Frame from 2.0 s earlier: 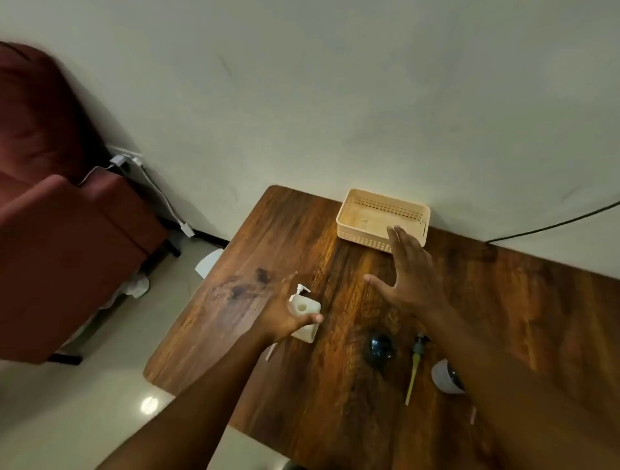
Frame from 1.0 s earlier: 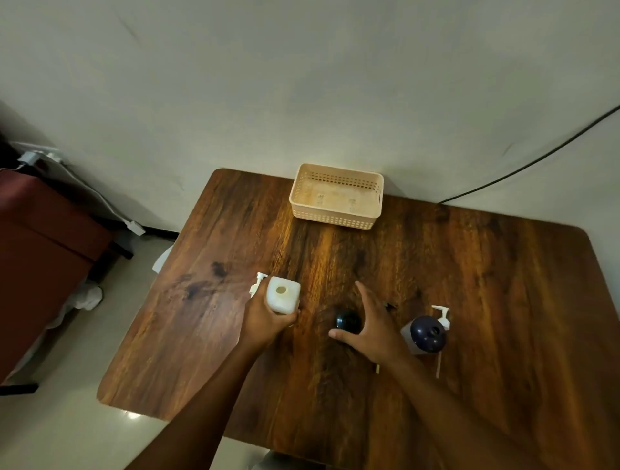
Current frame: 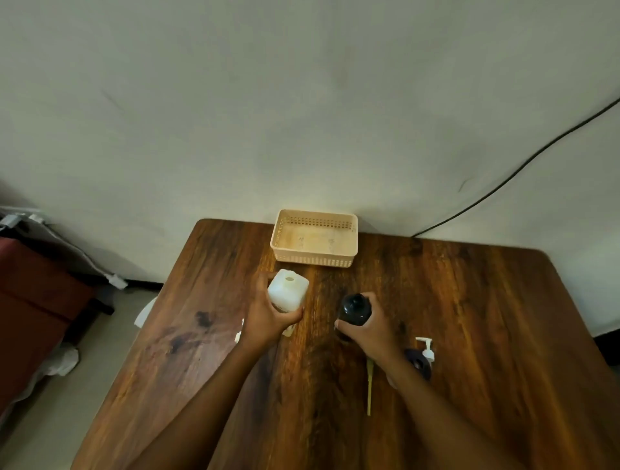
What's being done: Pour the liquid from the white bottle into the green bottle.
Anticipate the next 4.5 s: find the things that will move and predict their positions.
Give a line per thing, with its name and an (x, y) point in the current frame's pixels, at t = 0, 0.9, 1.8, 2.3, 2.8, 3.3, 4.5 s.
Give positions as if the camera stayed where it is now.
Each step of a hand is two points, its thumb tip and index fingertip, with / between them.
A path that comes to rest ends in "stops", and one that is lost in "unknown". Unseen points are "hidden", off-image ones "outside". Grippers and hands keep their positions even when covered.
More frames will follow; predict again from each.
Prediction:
white square bottle: (288, 296) (347, 57) outside outside outside outside outside
dark green bottle: (354, 313) (431, 99) (464, 61) (461, 62) (457, 62) (458, 62) (465, 58)
left hand: (304, 311)/(280, 278) (377, 75)/(348, 11) (398, 38)/outside (391, 26)/outside (388, 17)/outside (384, 15)/outside (390, 4)/outside
right hand: (335, 323)/(353, 296) (401, 100)/(433, 58) (431, 61)/(468, 5) (430, 59)/(463, 14) (427, 58)/(460, 10) (425, 57)/(460, 8) (435, 51)/(465, 9)

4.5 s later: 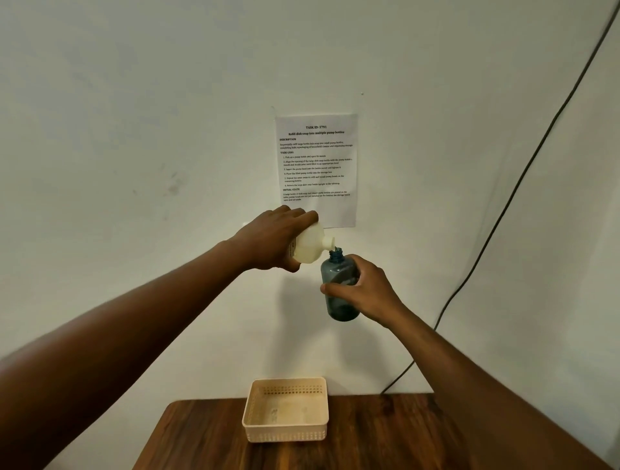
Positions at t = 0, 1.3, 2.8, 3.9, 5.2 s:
white square bottle: (303, 242) (302, 240) (299, 236) (297, 233) (245, 303)
dark green bottle: (340, 285) (339, 282) (337, 279) (334, 276) (299, 320)
left hand: (298, 266)/(312, 224) (296, 262)/(311, 219) (291, 258)/(309, 215) (288, 252)/(306, 213) (257, 319)/(244, 285)
right hand: (322, 286)/(336, 263) (320, 283)/(335, 260) (318, 280)/(332, 257) (315, 276)/(329, 257) (280, 327)/(293, 301)

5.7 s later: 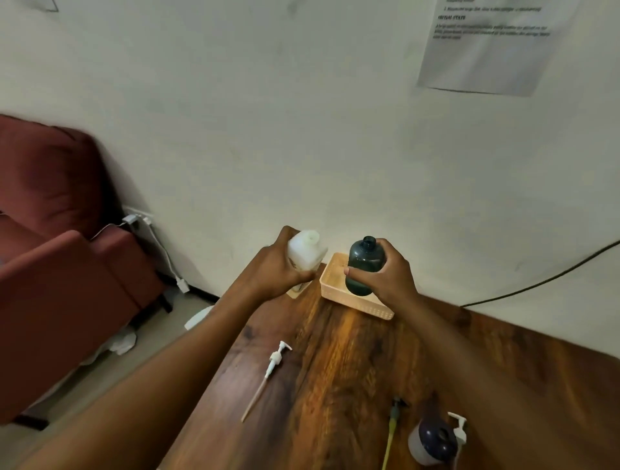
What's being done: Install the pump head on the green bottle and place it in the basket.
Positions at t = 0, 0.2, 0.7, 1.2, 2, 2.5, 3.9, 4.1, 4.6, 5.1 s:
white square bottle: (305, 256) (295, 290) (290, 337) (290, 352) stops
dark green bottle: (365, 266) (353, 284) (341, 308) (343, 310) (432, 328) (468, 353) (395, 245) (384, 227) (378, 220) (385, 214)
dark green pump head with yellow tube: hidden hidden hidden hidden (397, 413) (397, 417) (349, 204) (348, 144) (410, 69) (415, 104)
left hand: (322, 275)/(304, 239) (313, 304)/(291, 271) (303, 353)/(283, 318) (305, 369)/(284, 334) (388, 390)/(390, 345) (402, 416)/(409, 389) (358, 209)/(363, 192) (359, 152)/(362, 130) (418, 82)/(421, 40) (423, 119)/(426, 79)
right hand: (343, 270)/(363, 244) (332, 289)/(352, 262) (323, 312)/(341, 287) (325, 313)/(343, 291) (412, 329)/(436, 307) (446, 351)/(468, 335) (374, 247)/(395, 223) (363, 226)/(387, 200) (356, 217)/(379, 192) (363, 208)/(387, 184)

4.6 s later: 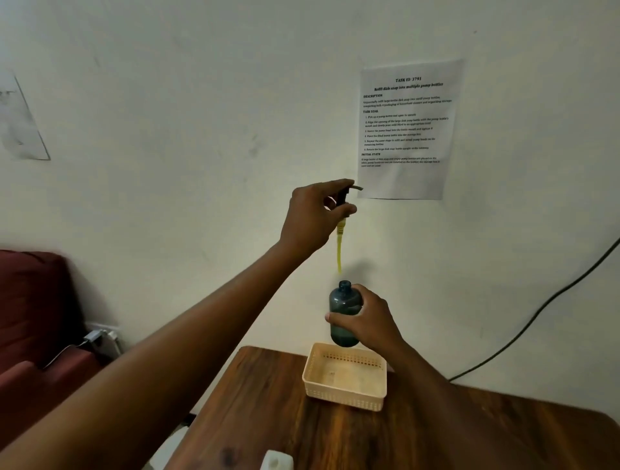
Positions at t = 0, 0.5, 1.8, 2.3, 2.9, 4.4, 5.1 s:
dark green bottle: (345, 314) (350, 308) (367, 297) (366, 290) (369, 287) (378, 278) (378, 277)
dark green pump head with yellow tube: (342, 208) (351, 231) (368, 255) (370, 244) (372, 238) (382, 228) (385, 226)
left hand: (353, 209)/(348, 182) (362, 234)/(358, 206) (359, 250)/(348, 234) (375, 252)/(369, 248) (378, 249)/(375, 241) (391, 237)/(383, 228) (381, 235)/(387, 227)
right hand: (325, 315)/(342, 288) (329, 306)/(347, 281) (347, 292)/(365, 270) (345, 284)/(363, 262) (348, 279)/(366, 257) (357, 268)/(375, 244) (358, 267)/(375, 243)

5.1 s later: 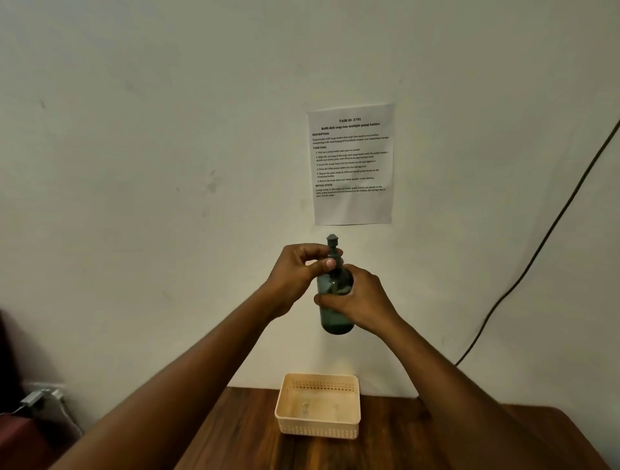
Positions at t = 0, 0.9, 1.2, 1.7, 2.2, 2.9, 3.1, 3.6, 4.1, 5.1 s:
dark green bottle: (335, 301) (335, 299) (337, 299) (333, 297) (336, 299) (334, 299) (334, 295) (309, 317) (298, 349) (293, 384)
dark green pump head with yellow tube: (333, 254) (331, 250) (334, 253) (333, 250) (331, 250) (330, 250) (330, 252) (304, 286) (295, 326) (294, 372)
left hand: (334, 261)/(338, 254) (341, 258)/(329, 255) (331, 260)/(342, 251) (331, 256)/(339, 244) (340, 260)/(337, 257) (334, 257)/(336, 252) (318, 247)/(317, 238) (279, 291)/(268, 267) (273, 339)/(263, 317) (276, 374)/(267, 355)
right hand: (315, 294)/(331, 269) (313, 292)/(330, 264) (315, 291)/(330, 268) (312, 289)/(325, 267) (314, 291)/(329, 265) (314, 292)/(324, 268) (314, 289)/(325, 266) (290, 318)/(301, 294) (281, 353)/(294, 333) (281, 389)/(296, 372)

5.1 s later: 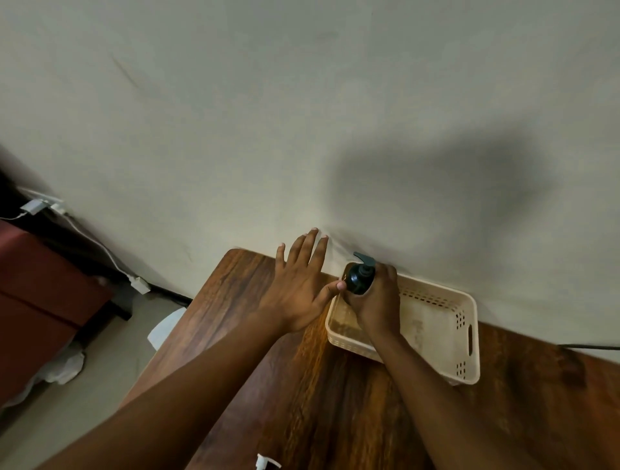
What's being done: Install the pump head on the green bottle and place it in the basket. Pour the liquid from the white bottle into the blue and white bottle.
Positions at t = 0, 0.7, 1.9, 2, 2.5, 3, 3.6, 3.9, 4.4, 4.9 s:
left hand: (344, 278)/(325, 234) (368, 300)/(336, 230) outside outside outside outside outside outside unknown
right hand: (340, 289)/(368, 267) (350, 308)/(394, 255) outside/(392, 407) outside/(391, 408) outside outside outside outside unknown

